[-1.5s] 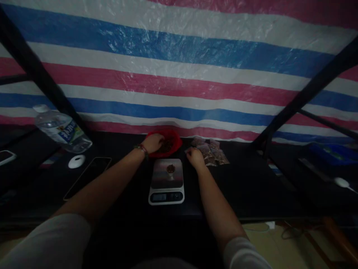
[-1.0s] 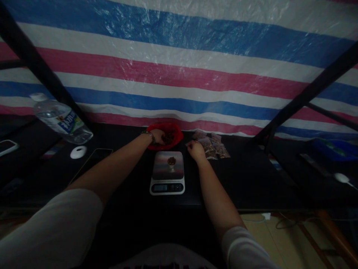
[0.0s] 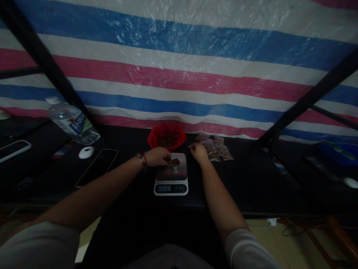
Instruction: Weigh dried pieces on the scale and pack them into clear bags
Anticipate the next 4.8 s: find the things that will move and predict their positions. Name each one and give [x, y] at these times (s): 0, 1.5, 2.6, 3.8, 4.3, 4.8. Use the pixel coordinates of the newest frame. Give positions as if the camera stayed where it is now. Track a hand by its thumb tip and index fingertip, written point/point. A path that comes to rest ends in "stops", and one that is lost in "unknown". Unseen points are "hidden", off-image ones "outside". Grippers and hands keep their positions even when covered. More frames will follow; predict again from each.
small clear zip bag: hidden [179, 143] [166, 149] [164, 145] [168, 155] [165, 155]
left hand: [169, 164]/[170, 163] [168, 148]/[170, 139] [169, 151]/[170, 153] [170, 154]/[169, 158] [169, 162]/[173, 147] [167, 156]/[165, 142]
right hand: [192, 148]/[191, 148] [186, 145]/[182, 139] [170, 154]/[166, 150] [173, 153]/[167, 148] [166, 161]/[166, 152] [177, 171]/[174, 155]

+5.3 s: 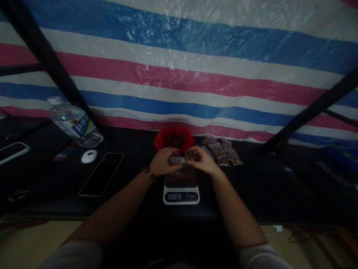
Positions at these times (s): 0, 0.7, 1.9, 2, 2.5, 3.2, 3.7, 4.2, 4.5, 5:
small clear zip bag: [177, 159] [177, 159] [168, 151] [168, 151] [165, 149] [170, 158] stops
bunch of brown dried pieces: [177, 167] [177, 167] [177, 167] [177, 167] [172, 165] [175, 164] [169, 156] hidden hidden hidden
left hand: [181, 167]/[180, 152] [184, 168]/[181, 153] [173, 153]/[169, 141] [174, 154]/[169, 141] [170, 152]/[167, 141] [173, 163]/[175, 147] [174, 165]/[176, 150] [171, 160]/[173, 152] stops
right hand: [188, 163]/[188, 153] [182, 162]/[180, 154] [194, 156]/[195, 148] [196, 155]/[195, 146] [169, 169]/[172, 165] [180, 165]/[176, 166] [176, 157]/[171, 157] [167, 155]/[164, 155] [180, 156]/[178, 157] [183, 171]/[179, 171]

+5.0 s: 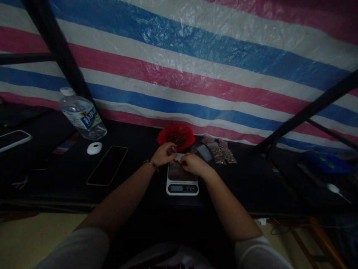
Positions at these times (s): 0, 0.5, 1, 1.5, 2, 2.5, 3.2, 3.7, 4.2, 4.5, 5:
small clear zip bag: [174, 152] [175, 154] [172, 152] [168, 148] [169, 148] [170, 151] [180, 150] [182, 151] [181, 157] stops
left hand: [176, 154]/[177, 147] [176, 156]/[178, 149] [175, 152]/[176, 145] [173, 149]/[172, 143] [174, 150]/[173, 144] [174, 153]/[175, 146] [180, 154]/[180, 144] [184, 158]/[183, 153] [180, 149]/[178, 149] stops
right hand: [184, 166]/[181, 166] [184, 154]/[179, 153] [179, 149]/[176, 148] [176, 166]/[173, 164] [179, 161]/[177, 162] [168, 148]/[166, 147] [188, 145]/[187, 140] [185, 147]/[184, 145] [184, 148]/[183, 148] stops

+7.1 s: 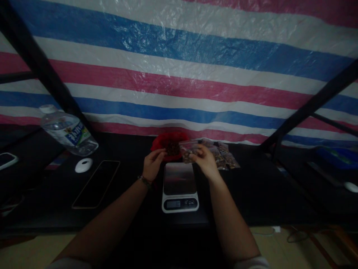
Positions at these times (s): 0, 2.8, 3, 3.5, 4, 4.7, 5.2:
left hand: [164, 153]/[165, 151] [174, 156]/[170, 156] [173, 156]/[170, 155] [174, 150]/[175, 149] [174, 147]/[181, 144] [172, 149]/[174, 144] [176, 150]/[176, 145]

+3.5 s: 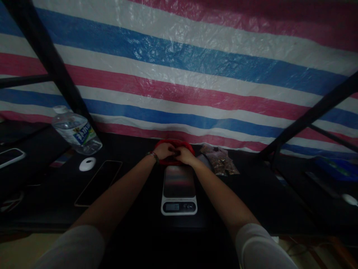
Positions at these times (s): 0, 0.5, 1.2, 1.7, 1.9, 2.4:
small clear plastic cup: [178, 153] [179, 151] [178, 151] [180, 152] [181, 152] [188, 155]
left hand: [175, 153]/[176, 153] [175, 151]/[183, 148] [173, 152]/[176, 148] [178, 154]/[177, 148] [180, 153]/[179, 148] [172, 152]/[174, 152]
right hand: [175, 158]/[172, 155] [175, 156]/[173, 149] [174, 155]/[175, 143] [175, 157]/[174, 151] [176, 157]/[176, 151] [184, 160]/[185, 152]

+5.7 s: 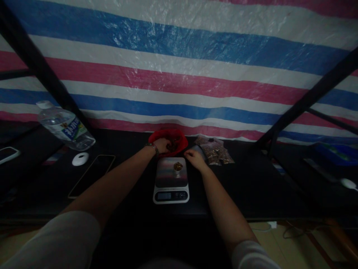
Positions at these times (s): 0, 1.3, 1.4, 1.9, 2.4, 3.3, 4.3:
bunch of brown dried pieces: hidden [166, 144] [167, 144] [166, 157] [170, 166] stops

